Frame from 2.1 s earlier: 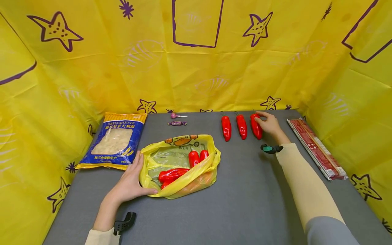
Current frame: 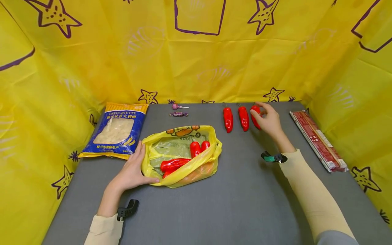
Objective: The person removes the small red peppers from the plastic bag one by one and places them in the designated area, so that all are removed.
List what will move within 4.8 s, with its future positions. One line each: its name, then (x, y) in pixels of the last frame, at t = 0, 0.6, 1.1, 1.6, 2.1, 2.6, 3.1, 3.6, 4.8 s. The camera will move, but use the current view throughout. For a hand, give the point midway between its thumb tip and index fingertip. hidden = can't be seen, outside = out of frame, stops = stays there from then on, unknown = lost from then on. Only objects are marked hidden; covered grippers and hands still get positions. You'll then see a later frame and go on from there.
right hand: (253, 106) (234, 109) (208, 111) (183, 112) (167, 123) (153, 145) (152, 160) (159, 168) (160, 170)

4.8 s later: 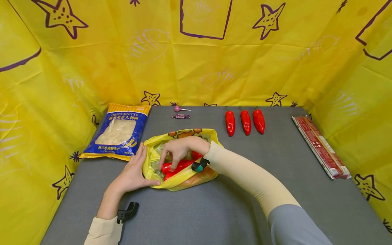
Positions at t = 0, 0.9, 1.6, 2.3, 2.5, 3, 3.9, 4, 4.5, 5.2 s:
small red pepper: (178, 166) (180, 163) (184, 152) (199, 141) (208, 138) (233, 137) (277, 130) (277, 129) (274, 123) (274, 123)
right hand: (162, 172) (164, 167) (167, 150) (186, 131) (197, 129) (226, 125) (276, 118) (276, 116) (274, 112) (274, 112)

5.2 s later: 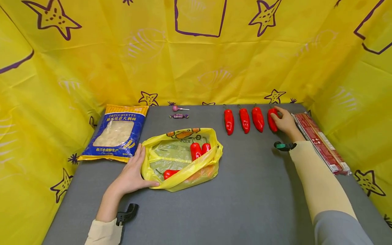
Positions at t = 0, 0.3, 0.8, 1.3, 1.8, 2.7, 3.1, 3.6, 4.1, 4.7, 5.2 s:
right hand: (273, 109) (273, 109) (275, 108) (268, 100) (237, 99) (175, 104) (154, 117) (151, 155) (156, 173) (164, 180) (167, 176)

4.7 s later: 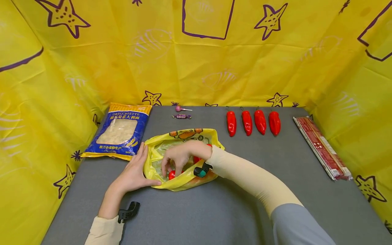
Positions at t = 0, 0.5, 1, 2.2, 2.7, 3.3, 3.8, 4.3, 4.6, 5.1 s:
small red pepper: (173, 175) (176, 170) (177, 166) (197, 132) (236, 140) (248, 146) (246, 149) stops
right hand: (167, 180) (169, 175) (169, 170) (190, 121) (232, 129) (245, 136) (243, 139) (240, 139) stops

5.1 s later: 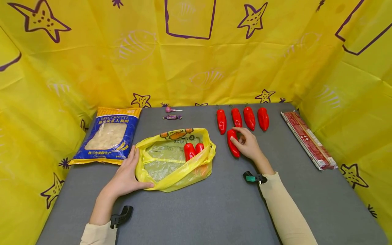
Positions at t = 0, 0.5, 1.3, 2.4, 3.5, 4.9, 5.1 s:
right hand: (230, 135) (230, 135) (238, 127) (171, 118) (178, 152) (176, 157) (177, 158)

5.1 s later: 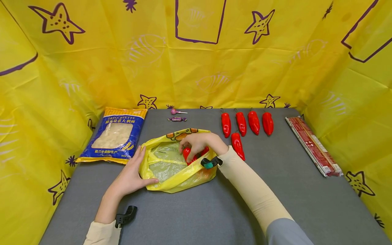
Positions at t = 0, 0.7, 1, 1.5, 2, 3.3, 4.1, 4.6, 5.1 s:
small red pepper: (189, 156) (187, 152) (186, 150) (190, 144) (207, 138) (255, 146) (254, 151) stops
right hand: (181, 159) (176, 146) (177, 144) (182, 135) (202, 127) (254, 133) (251, 140) stops

